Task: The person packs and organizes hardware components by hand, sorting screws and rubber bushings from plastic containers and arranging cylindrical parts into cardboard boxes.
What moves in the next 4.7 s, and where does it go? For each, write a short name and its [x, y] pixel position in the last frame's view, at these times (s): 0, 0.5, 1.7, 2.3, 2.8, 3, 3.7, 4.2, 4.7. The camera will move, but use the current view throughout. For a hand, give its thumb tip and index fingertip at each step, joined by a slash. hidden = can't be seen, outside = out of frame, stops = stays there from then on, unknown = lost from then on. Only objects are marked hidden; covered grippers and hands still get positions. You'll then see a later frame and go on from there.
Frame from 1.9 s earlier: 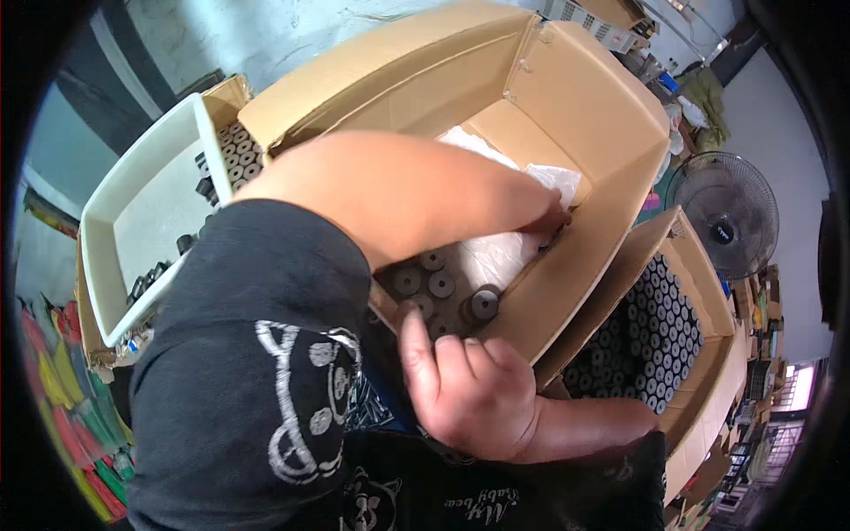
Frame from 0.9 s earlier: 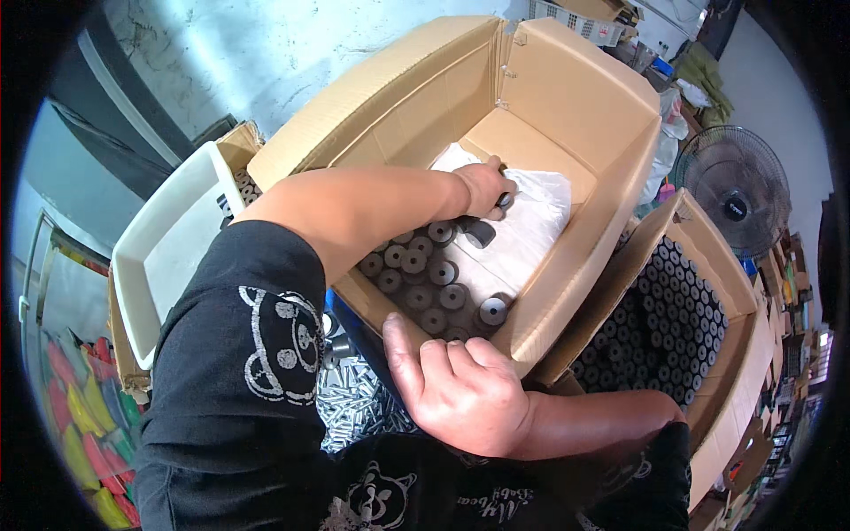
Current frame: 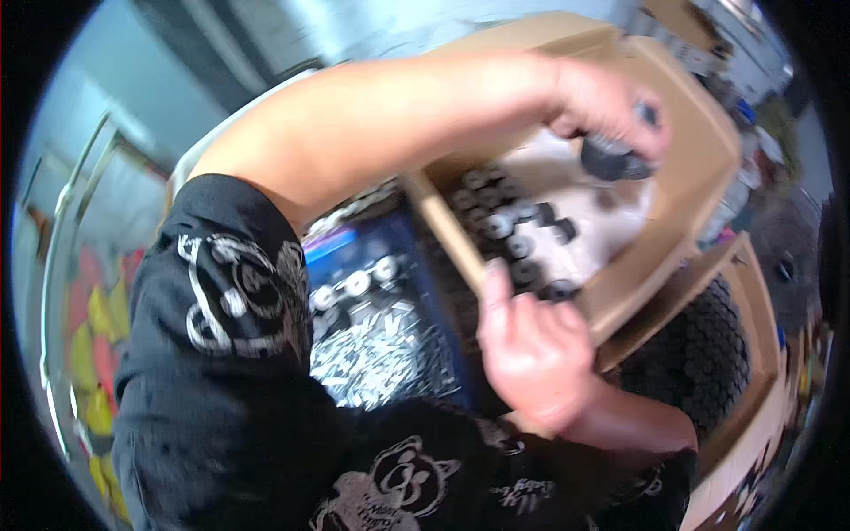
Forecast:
handful of black rubber bushings: [619, 150] [353, 278] hidden hidden hidden hidden hidden hidden hidden
handful of black rubber bushings: [559, 291] [559, 291] [559, 291] [545, 284] [540, 306] [547, 300] [633, 165] [304, 309] [313, 301]
left hand: [657, 174]/[656, 157] [343, 303]/[359, 285] [539, 232]/[568, 246] [554, 302]/[574, 303] [530, 314]/[553, 306] [534, 313]/[553, 306] [648, 210]/[627, 185] [319, 317]/[304, 283] [326, 306]/[299, 273]
right hand: [510, 309]/[509, 269] [510, 298]/[499, 257] [496, 334]/[481, 284] [480, 325]/[469, 283] [489, 330]/[470, 285] [485, 333]/[470, 286] [507, 307]/[503, 263] [503, 289]/[497, 251] [516, 281]/[512, 236]

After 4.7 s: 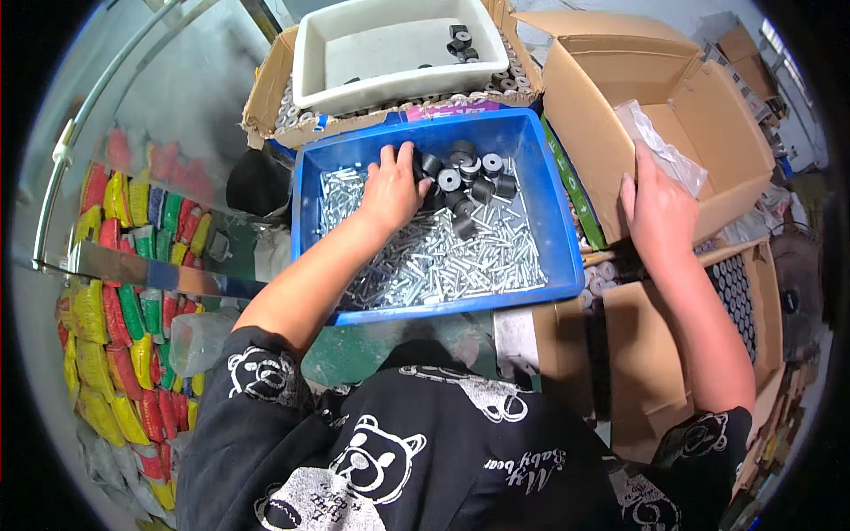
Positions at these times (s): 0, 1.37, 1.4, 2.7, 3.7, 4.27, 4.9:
handful of black cylindrical parts: hidden hidden hidden hidden hidden [709, 342] [528, 175]
left hand: [422, 185]/[406, 146] [366, 293]/[364, 295] [367, 294]/[365, 296] [325, 353]/[334, 342] outside [156, 480]/[126, 438] unknown
right hand: [631, 181]/[638, 142] [420, 219]/[431, 223] [417, 219]/[428, 221] [326, 159]/[325, 162] [671, 337]/[673, 321] [694, 344]/[696, 337] [521, 168]/[523, 164]

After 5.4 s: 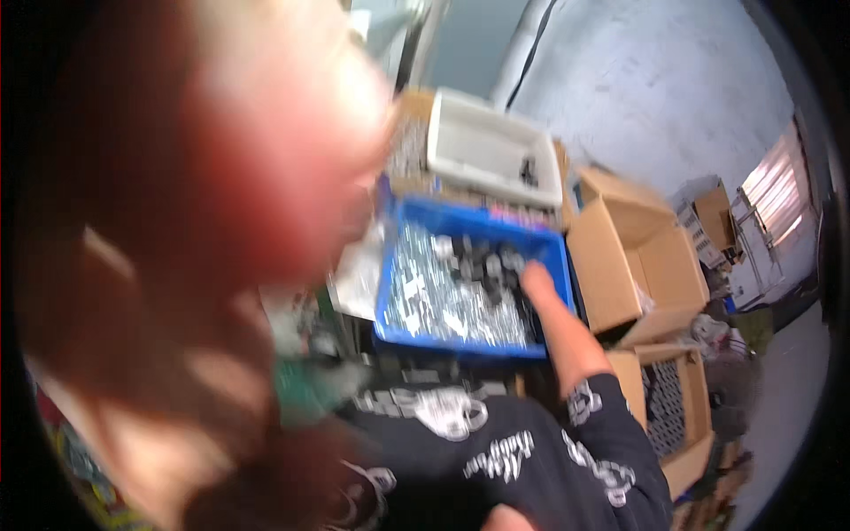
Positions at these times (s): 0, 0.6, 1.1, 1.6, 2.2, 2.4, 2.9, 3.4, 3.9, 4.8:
handful of black cylindrical parts: [526, 273] [554, 170] [533, 173] [459, 158] hidden hidden hidden hidden hidden hidden
handful of silver screws: hidden hidden hidden hidden hidden hidden [521, 330] [521, 330] [522, 327] [447, 300]
right hand: [523, 270]/[530, 266] [549, 155]/[545, 161] [532, 177]/[534, 179] [465, 168]/[467, 158] [357, 225]/[354, 216] [393, 233]/[383, 222] [487, 337]/[467, 325] [515, 337]/[484, 325] [505, 328]/[501, 324] [472, 317]/[475, 313]

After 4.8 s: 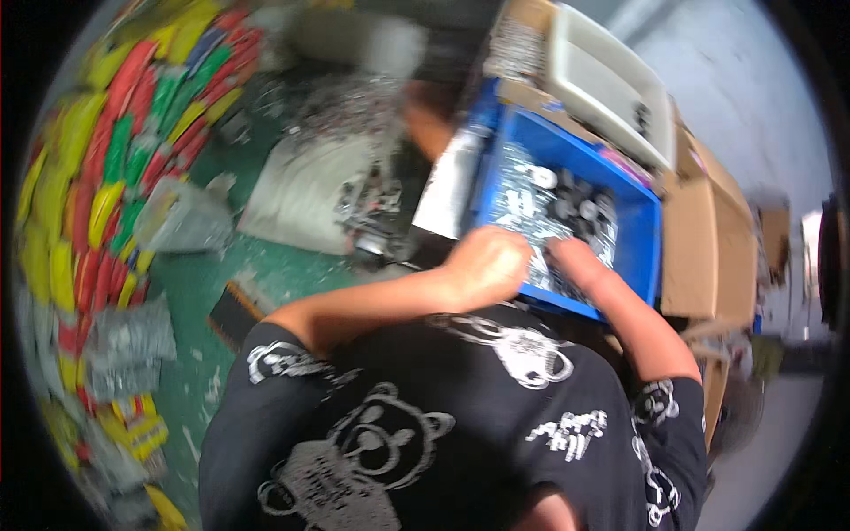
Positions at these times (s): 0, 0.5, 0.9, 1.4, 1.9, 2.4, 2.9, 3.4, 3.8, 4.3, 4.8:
handful of silver screws: [551, 252] [496, 126] hidden hidden hidden hidden hidden hidden hidden hidden hidden
handful of black cylindrical parts: hidden hidden hidden hidden [678, 382] [580, 246] [642, 127] [626, 111] [639, 115] hidden hidden
left hand: [518, 268]/[515, 264] [518, 268]/[513, 267] [506, 266]/[502, 262] [494, 250]/[501, 248] [503, 257]/[509, 254] [508, 261]/[511, 257] [507, 267]/[505, 264] [508, 284]/[508, 271] [512, 279]/[511, 270] [521, 267]/[514, 263] [503, 252]/[507, 247]
right hand: [549, 258]/[553, 254] [489, 125]/[484, 137] [591, 196]/[577, 186] [661, 381]/[660, 376] [681, 378]/[682, 372] [567, 243]/[585, 247] [643, 116]/[639, 126] [630, 115]/[631, 116] [641, 107]/[642, 109] [440, 114]/[440, 100] [559, 204]/[556, 192]

